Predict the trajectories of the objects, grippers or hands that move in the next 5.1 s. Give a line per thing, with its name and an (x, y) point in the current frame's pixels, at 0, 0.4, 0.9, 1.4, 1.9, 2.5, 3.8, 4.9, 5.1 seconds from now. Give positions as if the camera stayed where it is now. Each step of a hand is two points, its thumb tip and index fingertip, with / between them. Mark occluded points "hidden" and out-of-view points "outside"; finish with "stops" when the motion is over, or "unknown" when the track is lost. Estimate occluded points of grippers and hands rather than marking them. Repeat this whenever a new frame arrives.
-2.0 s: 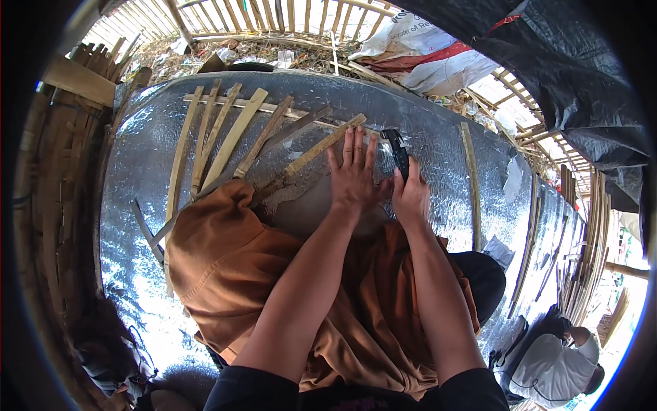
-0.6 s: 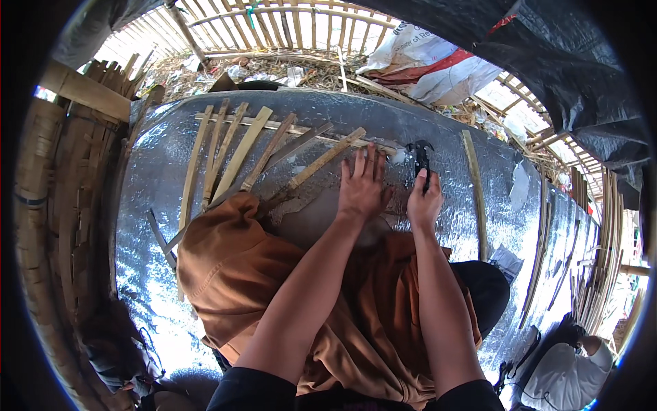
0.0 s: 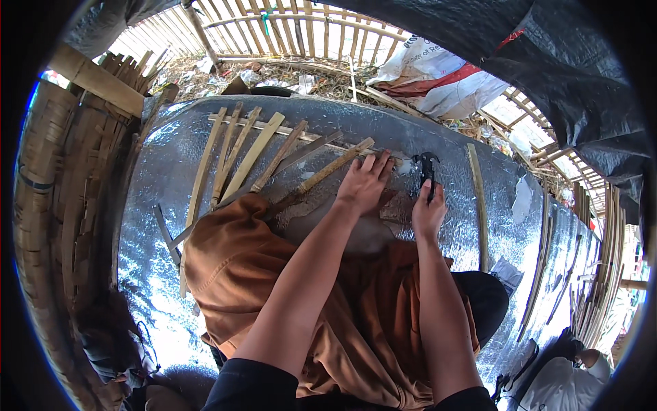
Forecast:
left hand: (389, 191)/(388, 158) (388, 192)/(389, 161) (382, 180)/(395, 160) (386, 165)/(387, 162) (385, 166)/(387, 162) (385, 164)/(385, 161) (367, 186)/(365, 169) (372, 176)/(351, 143) (375, 179)/(361, 149)

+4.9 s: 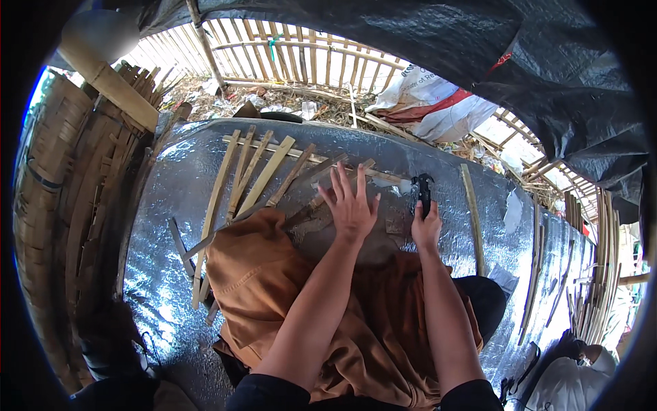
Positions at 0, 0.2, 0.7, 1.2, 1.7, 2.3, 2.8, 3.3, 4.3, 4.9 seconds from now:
small black claw hammer: (424, 193) (424, 194) (423, 195) (403, 197) (415, 191) (403, 193) (399, 193) (402, 193) stops
left hand: (376, 195)/(357, 165) (379, 198)/(366, 171) stops
right hand: (420, 202)/(429, 201) (420, 203)/(428, 202) (419, 207)/(429, 201) (402, 212)/(413, 196) (410, 205)/(421, 195) (402, 205)/(412, 201) stops

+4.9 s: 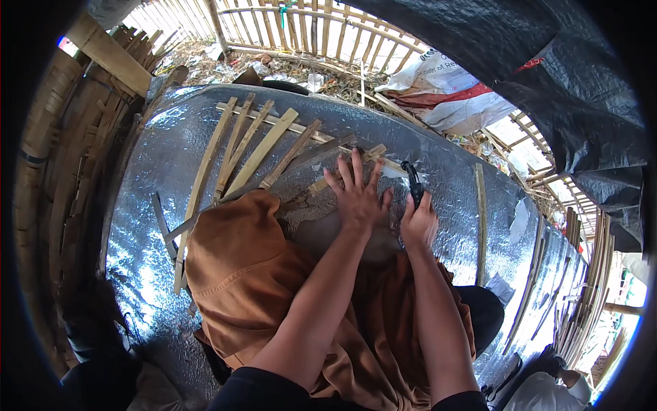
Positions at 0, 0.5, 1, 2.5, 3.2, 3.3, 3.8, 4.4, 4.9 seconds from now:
small black claw hammer: (415, 183) (414, 182) (414, 185) (408, 195) (442, 189) (440, 189) (434, 193) stops
left hand: (389, 188)/(379, 157) (389, 188)/(378, 158) (389, 188)/(379, 157) (390, 190)/(380, 158) (396, 200)/(400, 177) (396, 198)/(400, 171) stops
right hand: (409, 197)/(421, 192) (409, 195)/(419, 192) (409, 198)/(421, 194) (405, 202)/(418, 196) (432, 192)/(436, 205) (432, 191)/(436, 205) (427, 196)/(435, 209) (427, 196)/(432, 211) (424, 197)/(430, 212)

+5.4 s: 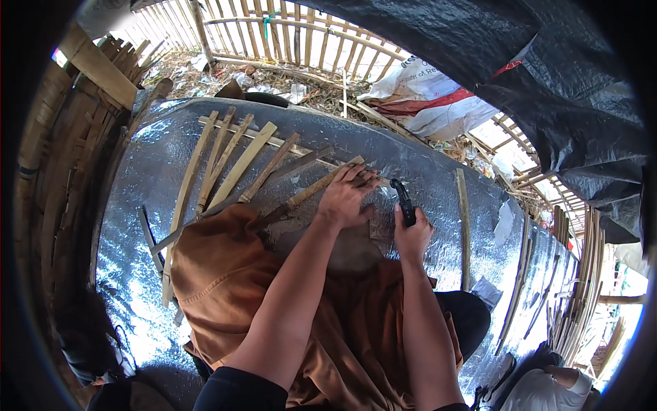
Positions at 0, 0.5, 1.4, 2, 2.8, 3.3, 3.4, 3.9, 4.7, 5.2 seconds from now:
small black claw hammer: (406, 201) (405, 201) (408, 201) (392, 197) (396, 196) (395, 195) (395, 195) (396, 195) (399, 195) (424, 169)
left hand: (370, 209)/(377, 177) (371, 208)/(385, 178) (370, 206)/(379, 172) (353, 190)/(337, 158) unknown
right hand: (398, 205)/(408, 219) (397, 204)/(407, 219) (401, 204)/(410, 218) (389, 210)/(402, 204) (391, 205)/(403, 205) (391, 206)/(402, 204) (391, 206)/(402, 205) (390, 204)/(400, 203) (389, 208)/(402, 202) (412, 182)/(415, 191)

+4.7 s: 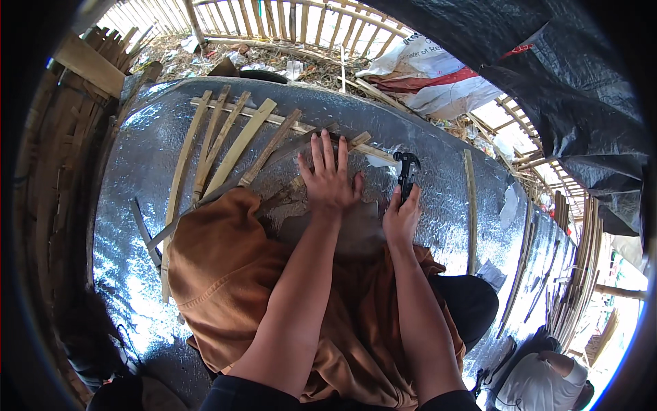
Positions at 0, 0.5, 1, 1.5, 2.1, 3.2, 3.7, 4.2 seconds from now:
small black claw hammer: (407, 176) (437, 150) (401, 176) (401, 180) (395, 177) (400, 175) (402, 172) (395, 176)
left hand: (358, 171)/(340, 137) (357, 173)/(339, 140) (343, 157)/(342, 131) (368, 182)/(362, 144) stops
right hand: (397, 188)/(410, 183) (424, 164)/(427, 172) (388, 189)/(405, 184) (390, 192)/(407, 189) (385, 190)/(401, 186) (388, 189)/(402, 183) (389, 186)/(408, 180) (390, 193)/(407, 189)

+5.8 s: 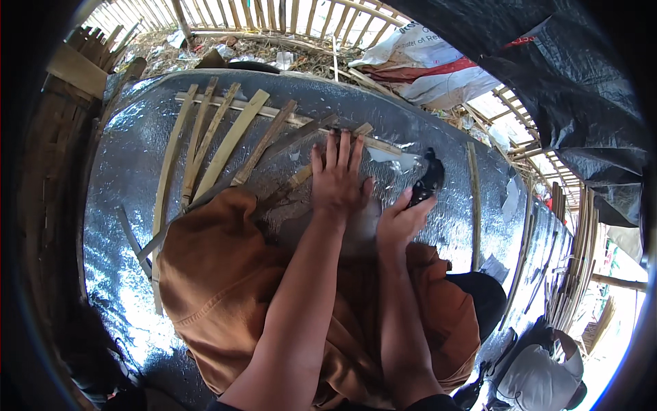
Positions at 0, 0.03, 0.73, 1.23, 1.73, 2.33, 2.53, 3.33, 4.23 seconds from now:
small black claw hammer: (429, 179) (427, 173) (454, 162) (443, 179) (426, 170) (426, 169) (427, 170) (427, 170) (407, 171)
left hand: (369, 177)/(359, 135) (369, 176)/(358, 133) (371, 173)/(358, 131) (369, 168)/(364, 131) (377, 152)/(376, 138) (378, 148)/(379, 141) (378, 148)/(380, 141) (377, 146)/(377, 141) (364, 170)/(366, 145)
right hand: (396, 177)/(410, 180) (395, 179)/(408, 182) (442, 171)/(445, 176) (429, 181)/(424, 191) (417, 176)/(415, 185) (416, 176)/(415, 186) (416, 175)/(415, 186) (417, 175)/(416, 186) (402, 182)/(412, 180)

